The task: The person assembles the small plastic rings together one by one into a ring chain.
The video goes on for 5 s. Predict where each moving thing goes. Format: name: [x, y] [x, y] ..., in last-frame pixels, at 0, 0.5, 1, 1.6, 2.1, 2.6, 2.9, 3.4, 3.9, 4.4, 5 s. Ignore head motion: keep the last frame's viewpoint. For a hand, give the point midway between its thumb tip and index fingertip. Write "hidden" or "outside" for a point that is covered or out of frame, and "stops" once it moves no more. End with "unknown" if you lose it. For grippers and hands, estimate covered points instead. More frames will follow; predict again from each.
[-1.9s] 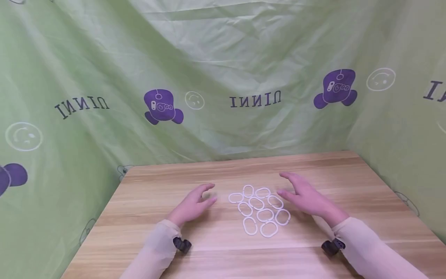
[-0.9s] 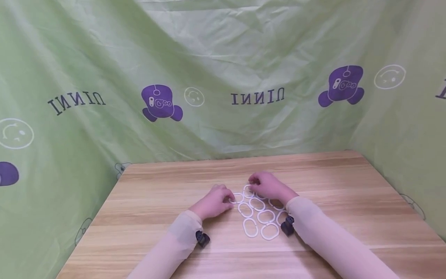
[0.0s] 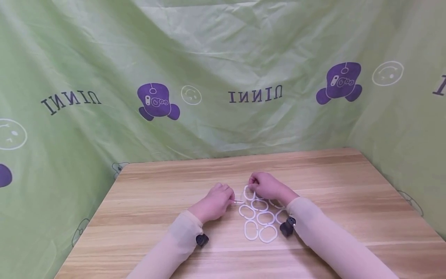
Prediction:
white plastic ring: [237, 202] [234, 197] [233, 201] [232, 200] [232, 197] [233, 199] [233, 199] [234, 202] [230, 203] [228, 201] [225, 200]
white plastic ring: [249, 193] [248, 196] [241, 206] [238, 208] [240, 198] [242, 202] [242, 203] [240, 196] [234, 194] [230, 191] [228, 192]
left hand: [233, 203] [234, 201] [232, 202] [232, 200] [230, 199] [232, 202] [232, 201] [234, 203] [228, 197] [223, 194] [223, 193]
right hand: [250, 188] [247, 189] [242, 200] [240, 203] [243, 192] [242, 195] [243, 196] [242, 190] [240, 193] [242, 207] [243, 210]

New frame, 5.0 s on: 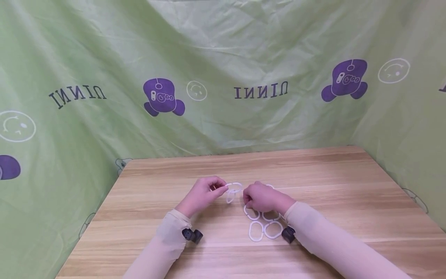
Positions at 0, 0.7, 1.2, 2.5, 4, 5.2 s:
white plastic ring: [231, 196] [231, 199] [234, 201] [243, 211] [238, 208] [249, 213]
white plastic ring: [234, 188] [236, 189] [238, 194] [241, 200] [235, 199] [248, 204]
white plastic ring: [252, 212] [250, 196] [245, 190] [241, 187] [238, 190] [244, 198]
white plastic ring: [264, 202] [264, 202] [264, 202] [264, 202] [258, 195] [244, 188]
left hand: [228, 189] [229, 191] [233, 194] [236, 197] [232, 193] [238, 199]
right hand: [248, 206] [246, 188] [245, 184] [243, 181] [255, 189] [245, 182]

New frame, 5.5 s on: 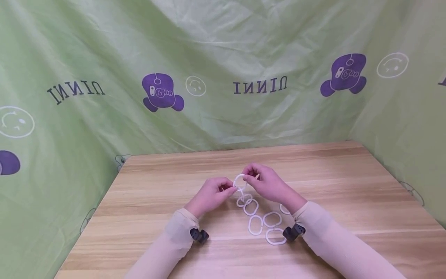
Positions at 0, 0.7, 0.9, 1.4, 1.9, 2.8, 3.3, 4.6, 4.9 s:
white plastic ring: [240, 183] [238, 179] [238, 180] [240, 184] [244, 191] [248, 198] [240, 193] hidden hidden
white plastic ring: [272, 219] [272, 219] [271, 220] [262, 208] [249, 188] [249, 186] [242, 179] [244, 184] [244, 186]
left hand: [236, 191] [231, 185] [231, 185] [234, 190] [240, 197] [243, 197] [238, 189] [238, 192] [239, 194]
right hand: [243, 178] [265, 217] [266, 221] [258, 202] [251, 182] [251, 180] [251, 178] [261, 185] [257, 176]

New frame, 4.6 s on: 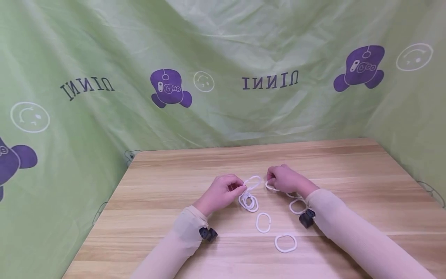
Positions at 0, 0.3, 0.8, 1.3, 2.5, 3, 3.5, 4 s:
white plastic ring: [253, 183] [253, 184] [255, 186] [255, 188] [249, 190] [248, 192] hidden hidden
white plastic ring: [272, 185] [270, 178] [257, 181] [254, 180] [252, 179] [253, 184] [255, 185] [256, 187]
white plastic ring: [293, 193] [293, 193] hidden hidden [295, 193] [295, 192] [289, 194] [267, 184]
right hand: [270, 183] [266, 174] [256, 175] [255, 174] [286, 187] [288, 191] [287, 188] [265, 175]

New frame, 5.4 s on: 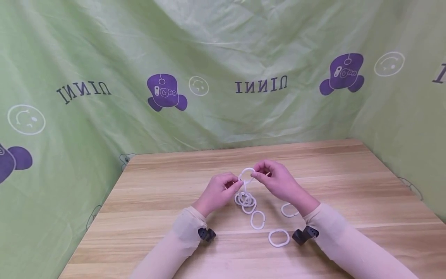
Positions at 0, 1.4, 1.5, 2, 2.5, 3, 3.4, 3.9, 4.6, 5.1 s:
white plastic ring: [247, 175] [249, 181] [250, 182] [252, 184] [251, 185] [252, 186] [250, 189] hidden hidden hidden
white plastic ring: [290, 210] [290, 210] [287, 206] [264, 186] [258, 181] [258, 180] [252, 179] [247, 180] stops
white plastic ring: [258, 220] [258, 220] [258, 220] [258, 220] [258, 220] [258, 220] [258, 220] [258, 220] [265, 230] [258, 211]
left hand: [243, 186] [243, 187] [243, 188] [247, 192] [247, 192] [249, 193] [248, 190] [240, 183] [241, 185] [242, 186]
right hand: [253, 175] [285, 207] [282, 203] [263, 181] [260, 175] [260, 176] [256, 177] [253, 190] [260, 229] [254, 207]

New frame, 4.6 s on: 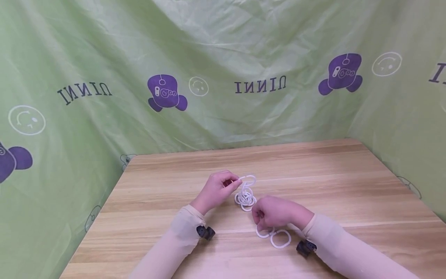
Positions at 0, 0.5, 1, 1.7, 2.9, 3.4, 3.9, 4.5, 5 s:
white plastic ring: [265, 229] [258, 210] [255, 182] [255, 178] [250, 176] [250, 178] [251, 181] [253, 184] [257, 190]
white plastic ring: [281, 239] [281, 239] [281, 239] [281, 239] [281, 239] [281, 239] [284, 240] [280, 232] [268, 194]
left hand: [241, 184] [242, 185] [243, 187] [245, 188] [245, 183] [242, 181] [244, 184] [246, 187] [252, 193]
right hand: [259, 227] [254, 205] [257, 179] [258, 174] [257, 179] [261, 210] [283, 235] [278, 225] [270, 191]

